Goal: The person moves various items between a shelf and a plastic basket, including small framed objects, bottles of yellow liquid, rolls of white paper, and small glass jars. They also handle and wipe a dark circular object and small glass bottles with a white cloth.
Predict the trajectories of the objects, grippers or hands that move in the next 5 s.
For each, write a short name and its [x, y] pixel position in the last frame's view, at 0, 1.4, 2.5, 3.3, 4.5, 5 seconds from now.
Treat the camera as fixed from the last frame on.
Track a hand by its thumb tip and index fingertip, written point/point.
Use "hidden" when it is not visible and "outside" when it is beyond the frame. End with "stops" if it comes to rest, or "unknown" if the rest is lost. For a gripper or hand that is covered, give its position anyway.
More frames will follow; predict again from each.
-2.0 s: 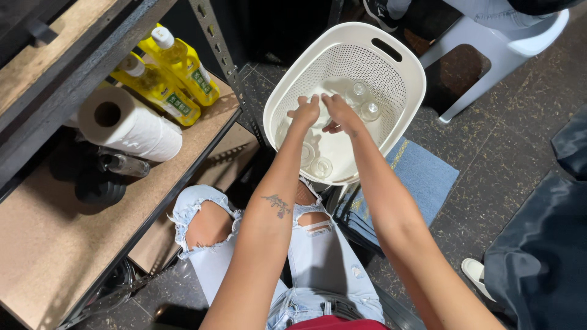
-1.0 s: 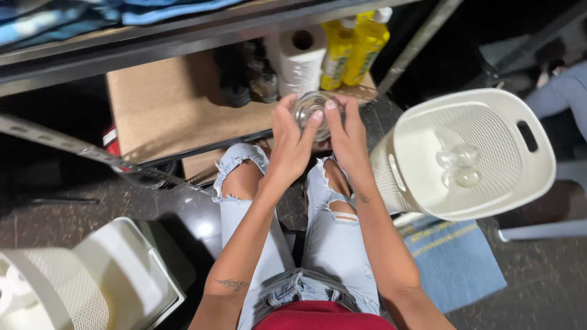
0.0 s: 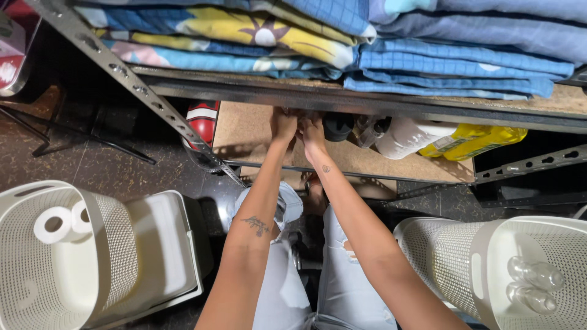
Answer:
clear glass bottle: [297, 114] hidden [299, 88] stops
clear glass bottle: hidden hidden [458, 265] [537, 268] [309, 144] [298, 122]
left hand: [300, 107]/[288, 101] [419, 195]/[421, 174] [465, 254]/[457, 255] [551, 289]/[542, 246] [319, 161]/[295, 129] [301, 131]/[287, 106]
right hand: [305, 118]/[309, 110] [412, 196]/[411, 179] [491, 260]/[481, 258] [569, 267]/[555, 260] [319, 141]/[325, 130] [297, 131]/[315, 120]

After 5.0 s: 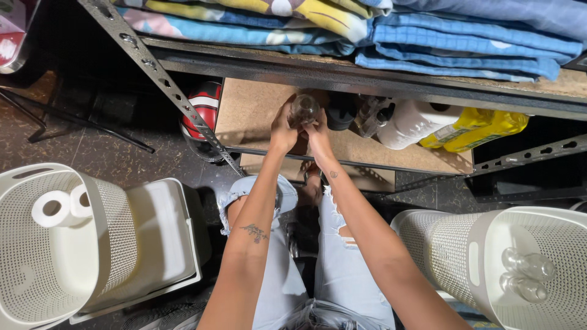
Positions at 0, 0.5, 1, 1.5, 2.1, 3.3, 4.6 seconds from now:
clear glass bottle: [304, 110] [306, 107] [303, 106] [302, 107] [302, 98] stops
small clear glass bottle: [528, 265] [528, 265] [528, 265] [528, 265] [528, 265] [506, 255] [543, 226]
left hand: [306, 119]/[293, 93] [306, 122]/[290, 99] [303, 120]/[287, 98] [301, 121]/[285, 99] [295, 143]/[274, 126] [515, 248]/[498, 235] [563, 249]/[557, 209]
right hand: [303, 118]/[321, 108] [301, 122]/[321, 109] [297, 123]/[319, 108] [295, 123]/[316, 107] [311, 144]/[316, 134] [534, 260]/[545, 260] outside/[575, 226]

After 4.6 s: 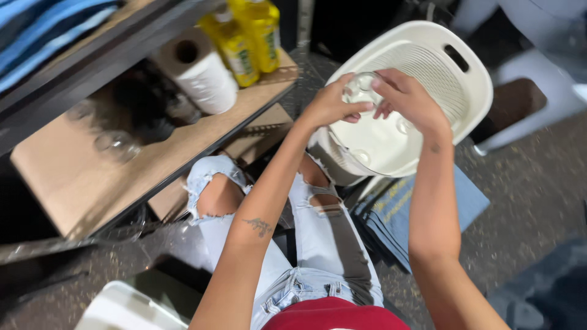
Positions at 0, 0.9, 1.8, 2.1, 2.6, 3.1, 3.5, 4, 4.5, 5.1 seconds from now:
small clear glass bottle: [361, 91] [124, 192] [97, 159] [101, 162] [93, 167] [61, 138] stops
small clear glass bottle: [360, 158] [360, 158] [360, 158] [360, 158] [360, 158] [360, 158] [360, 158] [360, 158] [356, 150] [374, 102]
left hand: [369, 106]/[353, 73] [112, 211]/[87, 205] [79, 169]/[67, 167] [81, 164]/[88, 162] [80, 181]/[69, 168] [164, 176]/[139, 159] [327, 120]/[321, 83] [355, 143]/[352, 139] [357, 151]/[353, 144] [379, 121]/[371, 93]
right hand: [373, 81]/[372, 75] [119, 210]/[110, 179] [55, 171]/[58, 154] [29, 173]/[29, 155] outside [163, 152]/[163, 136] [327, 102]/[324, 87] [361, 135]/[359, 136] [354, 140]/[353, 147] [376, 88]/[372, 101]

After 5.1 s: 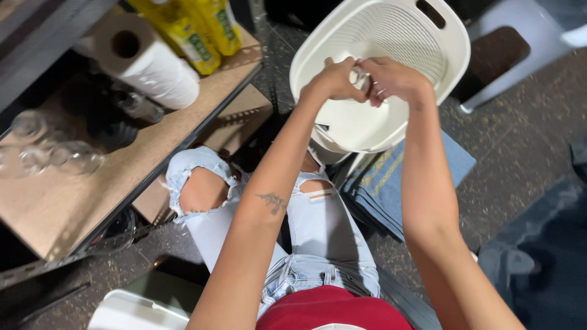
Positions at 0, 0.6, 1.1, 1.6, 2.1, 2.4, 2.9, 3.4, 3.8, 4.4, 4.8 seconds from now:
small clear glass bottle: [359, 79] [169, 129] [68, 201] [54, 185] [49, 179] [36, 179] stops
small clear glass bottle: [392, 84] [392, 84] [392, 84] [392, 84] [392, 84] [392, 84] [392, 84] [392, 84] [387, 85] [344, 99] [343, 63]
left hand: [366, 99]/[354, 68] [186, 151]/[136, 120] [72, 210]/[29, 210] [51, 200]/[16, 199] [31, 198]/outside [49, 203]/[15, 197] [198, 161]/[182, 140] [357, 49]/[357, 39] [379, 83]/[383, 74] [345, 110]/[331, 94] [356, 77]/[334, 49]
right hand: [359, 63]/[357, 78] [175, 103]/[181, 99] [67, 200]/[63, 184] [41, 205]/[41, 173] [32, 202]/[41, 169] [50, 213]/[62, 188] [136, 170]/[125, 150] [359, 41]/[355, 33] [389, 79]/[395, 71] [337, 87]/[335, 86] [329, 42]/[339, 42]

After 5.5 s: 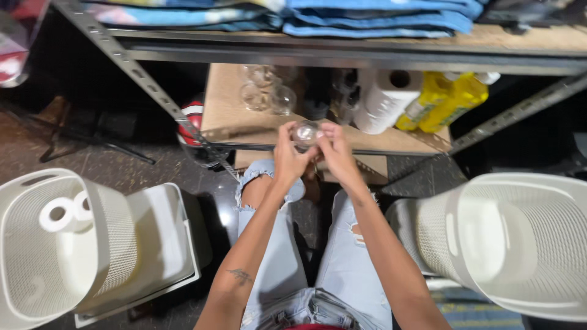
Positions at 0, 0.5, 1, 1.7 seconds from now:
small clear glass bottle: [305, 135] [256, 125] stops
left hand: [319, 147]/[295, 123] [265, 130]/[248, 112] [261, 136]/[240, 122] [420, 185]/[431, 171]
right hand: [319, 133]/[323, 125] [263, 130]/[267, 119] [270, 139]/[276, 126] [423, 192]/[425, 170]

